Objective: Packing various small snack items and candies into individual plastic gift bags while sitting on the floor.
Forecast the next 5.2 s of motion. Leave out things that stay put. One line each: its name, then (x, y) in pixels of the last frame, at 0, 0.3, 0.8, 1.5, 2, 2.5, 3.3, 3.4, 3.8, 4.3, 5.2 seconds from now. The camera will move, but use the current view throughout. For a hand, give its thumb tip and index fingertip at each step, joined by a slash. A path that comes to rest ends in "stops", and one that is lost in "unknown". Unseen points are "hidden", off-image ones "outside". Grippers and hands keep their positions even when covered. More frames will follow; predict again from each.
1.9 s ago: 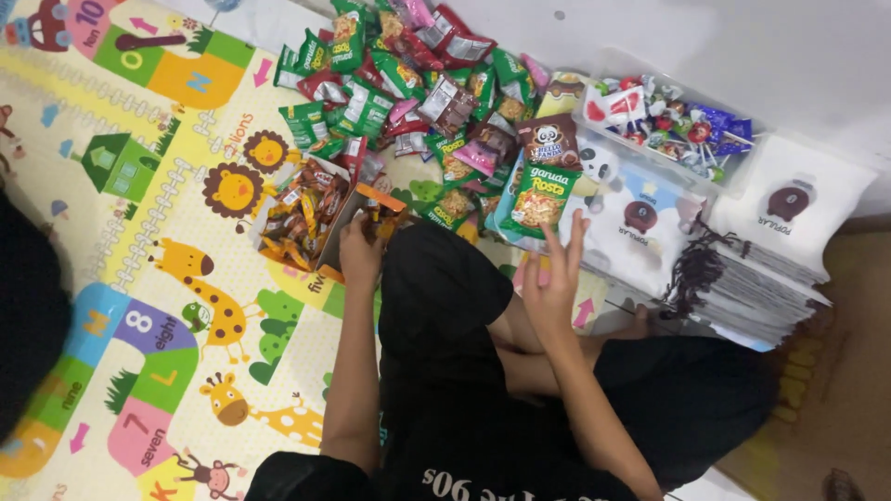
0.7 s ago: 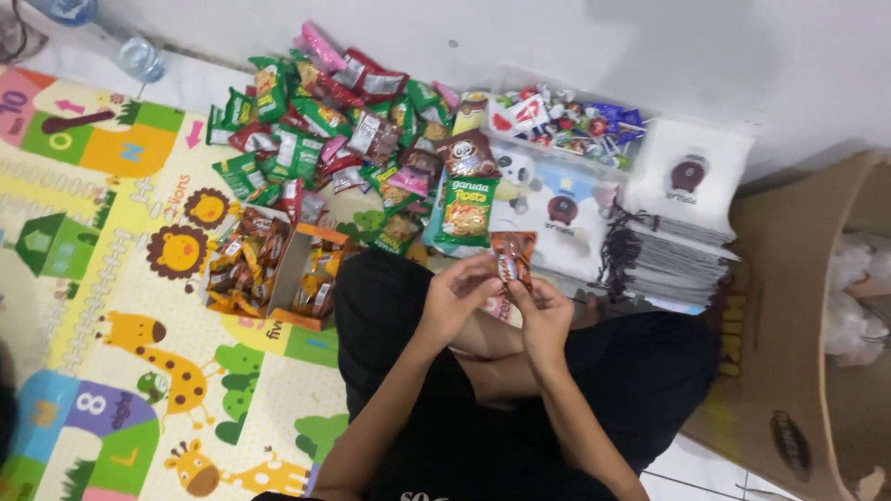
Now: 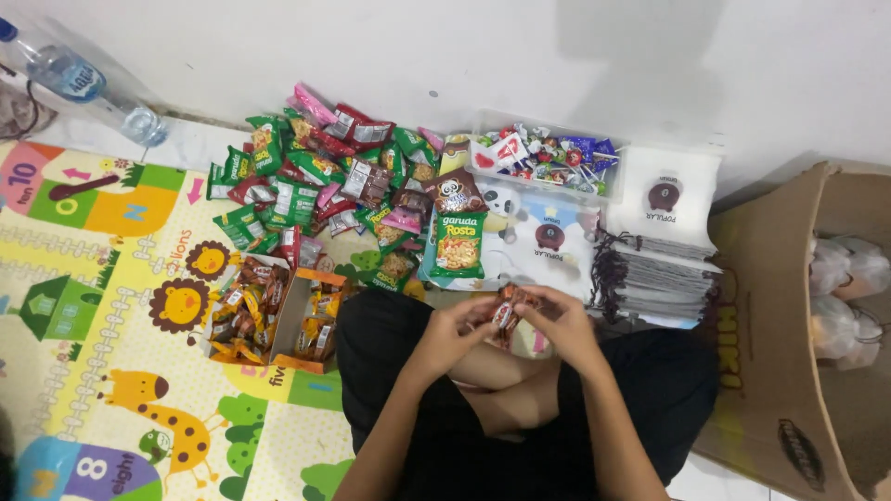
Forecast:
green Garuda Rosta snack packet: (458, 245) (458, 245) (458, 245) (458, 245) (458, 245) (458, 245) (458, 245) (458, 245) (459, 243) (524, 285) (552, 342)
small brown chocolate wafer packet: (507, 315) (525, 208) (490, 185) stops
red lollipop: hidden hidden hidden hidden hidden (579, 138) hidden hidden hidden (489, 214) (489, 214)
left hand: (497, 329)/(493, 294) (371, 257)/(368, 249) (387, 252)/(391, 244) (384, 252)/(388, 243) (384, 253)/(392, 247) (388, 252)/(394, 249) (390, 252)/(395, 250) (389, 252)/(395, 250) (390, 254)/(397, 251) (385, 259)/(394, 253) (543, 287)/(542, 284)
right hand: (512, 308)/(519, 288) (538, 225)/(547, 219) (507, 200)/(515, 199) (576, 149)/(570, 144) (578, 153)/(586, 122) (572, 147)/(575, 119) (485, 214)/(485, 199) (464, 221)/(467, 196) (457, 251)/(463, 210) (525, 298)/(543, 273) (579, 353)/(581, 351)

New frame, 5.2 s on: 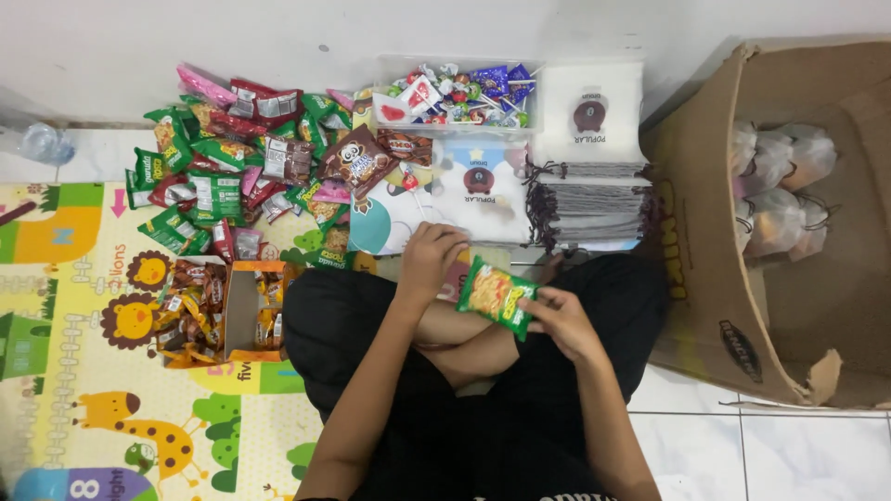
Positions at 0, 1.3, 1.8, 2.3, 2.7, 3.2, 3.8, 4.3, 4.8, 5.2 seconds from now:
green Garuda Rosta snack packet: (498, 296) (513, 257) (499, 224) (459, 249) (493, 223) (500, 211) (491, 190) (480, 180) (487, 174) (487, 174)
frosted drawstring gift bag with bear print: (479, 192) (485, 200) (506, 238) (483, 260) (495, 257) (494, 247) (488, 224) (471, 203) stops
left hand: (468, 244)/(466, 241) (486, 244)/(484, 241) (524, 315)/(525, 305) (459, 256)/(449, 251) (460, 259)/(459, 275) (470, 273)/(467, 274) (463, 260)/(456, 244) (438, 254)/(442, 224) (434, 250)/(437, 221) (439, 247)/(422, 223)
right hand: (519, 303)/(523, 300) (533, 273)/(530, 269) (524, 283)/(524, 278) (521, 283)/(523, 279) (551, 312)/(557, 311) (557, 313)/(568, 316) (495, 247)/(508, 253) (503, 268)/(501, 243) (516, 262)/(518, 250) (513, 274)/(497, 257)

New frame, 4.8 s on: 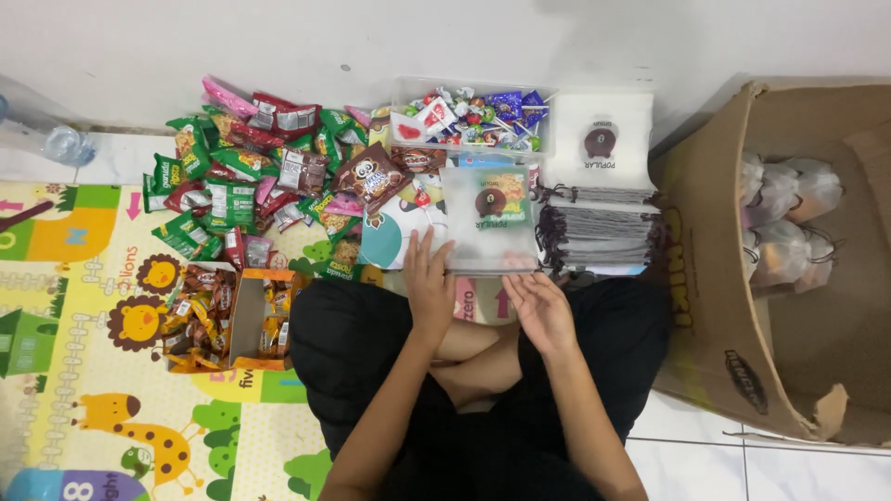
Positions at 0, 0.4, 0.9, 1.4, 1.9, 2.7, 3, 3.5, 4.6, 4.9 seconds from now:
brown Hello Panda packet: (372, 177) (372, 177) (370, 174) (426, 248) (515, 338) (518, 306) (515, 286) (486, 241) (464, 218) (461, 214)
left hand: (448, 269)/(452, 241) (453, 267)/(438, 243) (366, 181)/(367, 187) (408, 248)/(403, 233) (511, 324)/(508, 308) (484, 274)/(490, 268) (492, 275)/(497, 269) (495, 285)/(500, 274) (502, 276)/(514, 242) (501, 276)/(514, 243)
right hand: (529, 285)/(532, 274) (526, 297)/(509, 279) (503, 317)/(486, 299) (528, 300)/(517, 281) (529, 316)/(529, 309) (544, 304)/(549, 298) (546, 288)/(545, 283) (517, 273)/(515, 267) (515, 248)/(492, 240) (517, 244)/(494, 235)

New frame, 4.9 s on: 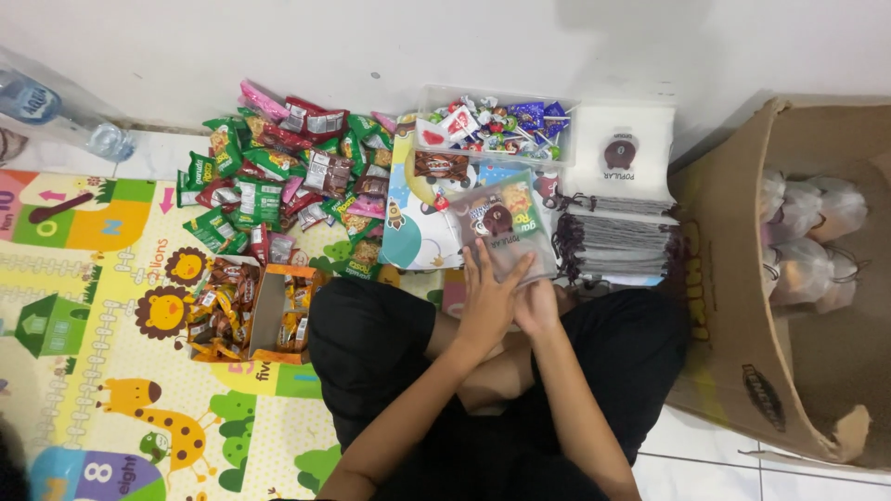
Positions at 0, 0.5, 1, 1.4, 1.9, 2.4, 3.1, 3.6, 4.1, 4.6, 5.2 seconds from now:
red lollipop: (440, 203) (440, 203) (440, 203) (440, 203) (438, 203) (505, 298) (525, 291) (531, 258) (526, 225) (522, 219) hidden
left hand: (519, 285)/(533, 253) (507, 281)/(512, 242) (480, 280)/(466, 241) (467, 273)/(470, 249) (480, 274)/(472, 260) (481, 277)/(479, 256) (480, 275)/(478, 255) (513, 277)/(531, 266) (513, 279)/(531, 268) (509, 277)/(528, 266) (488, 276)/(506, 255)
right hand: (536, 254)/(513, 245) (532, 260)/(524, 253) (503, 282)/(494, 288) (488, 264)/(472, 229) (427, 210)/(435, 190) (499, 304)/(508, 285) (528, 300)/(525, 295) (536, 273)/(535, 270) (539, 250)/(527, 243) (524, 263)/(516, 256) (517, 289)/(519, 267)

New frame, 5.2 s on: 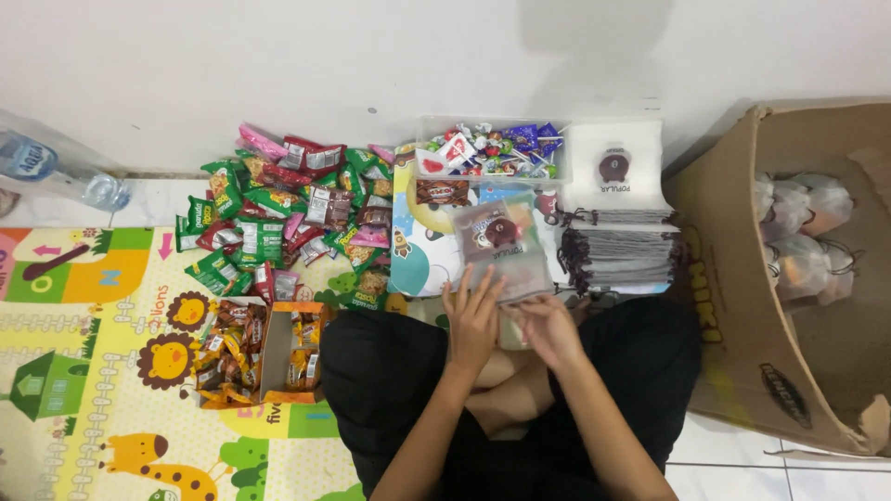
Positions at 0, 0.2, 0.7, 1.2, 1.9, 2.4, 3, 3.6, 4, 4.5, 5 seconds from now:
green Garuda Rosta snack packet: (515, 221) (520, 222) (514, 219) (514, 219) (514, 219) (514, 219) (514, 213) (516, 212) (522, 209) stops
small brown chocolate wafer packet: (443, 192) (443, 192) (443, 192) (438, 198) (508, 331) (524, 323) (511, 275) (500, 257) stops
left hand: (491, 299)/(507, 276) (485, 298)/(493, 273) (503, 301)/(480, 275) (501, 292)/(480, 271) (496, 301)/(492, 267) (482, 299)/(490, 266) (484, 302)/(493, 270) (481, 291)/(492, 272) (475, 291)/(486, 277) (491, 301)/(486, 283) (439, 304)/(442, 307)
right hand: (521, 309)/(521, 287) (555, 298)/(564, 295) (456, 243)/(449, 227) (440, 208)/(442, 192) (515, 341)/(517, 309) (529, 324)/(537, 303) (507, 286)/(521, 276) (479, 279)/(496, 262) (522, 294)/(523, 298) (559, 274)/(556, 275) (593, 262)/(588, 260)

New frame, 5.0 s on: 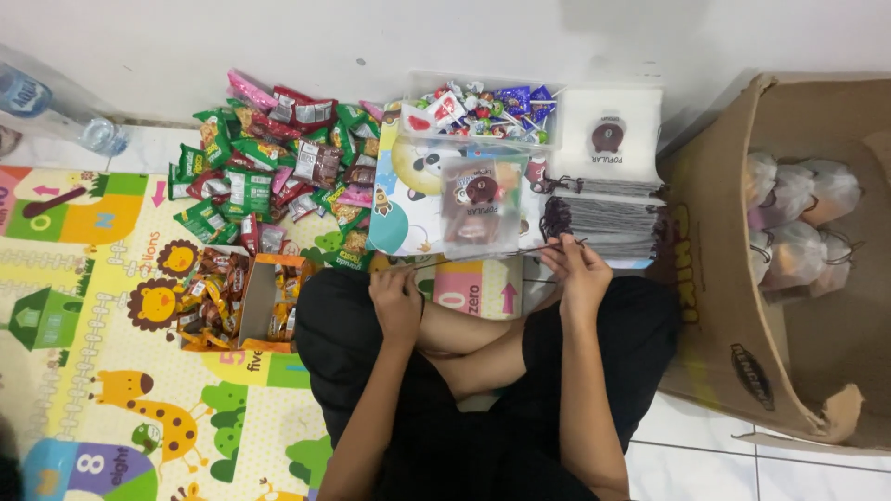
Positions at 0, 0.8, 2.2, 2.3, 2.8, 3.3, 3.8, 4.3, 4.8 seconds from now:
green Garuda Rosta snack packet: (503, 180) (456, 245) (400, 260) (398, 259) (417, 264) (409, 245) (404, 252) (463, 282) (578, 316)
brown Hello Panda packet: (464, 189) hidden (439, 245) (440, 245) (459, 254) (447, 257) (440, 266) (504, 305) hidden
red lollipop: hidden hidden (407, 226) (408, 226) (431, 232) (430, 219) (427, 231) (493, 269) (600, 319)
frosted drawstring gift bag with bear print: (480, 205) (444, 223) (422, 231) (423, 232) (443, 240) (439, 235) (437, 247) (502, 281) (620, 331)
left hand: (413, 271)/(415, 274) (353, 277)/(352, 256) (382, 269)/(385, 265) (376, 266)/(384, 266) (365, 269)/(380, 265) (384, 258)/(396, 258) (384, 257)/(397, 257) (436, 281)/(452, 291) (519, 300)/(528, 287)
right hand: (568, 238)/(565, 237) (493, 261)/(497, 243) (465, 271)/(467, 273) (462, 276)/(462, 279) (478, 279)/(477, 284) (454, 286)/(452, 290) (439, 301)/(438, 303) (575, 264)/(561, 251) (683, 320)/(684, 337)

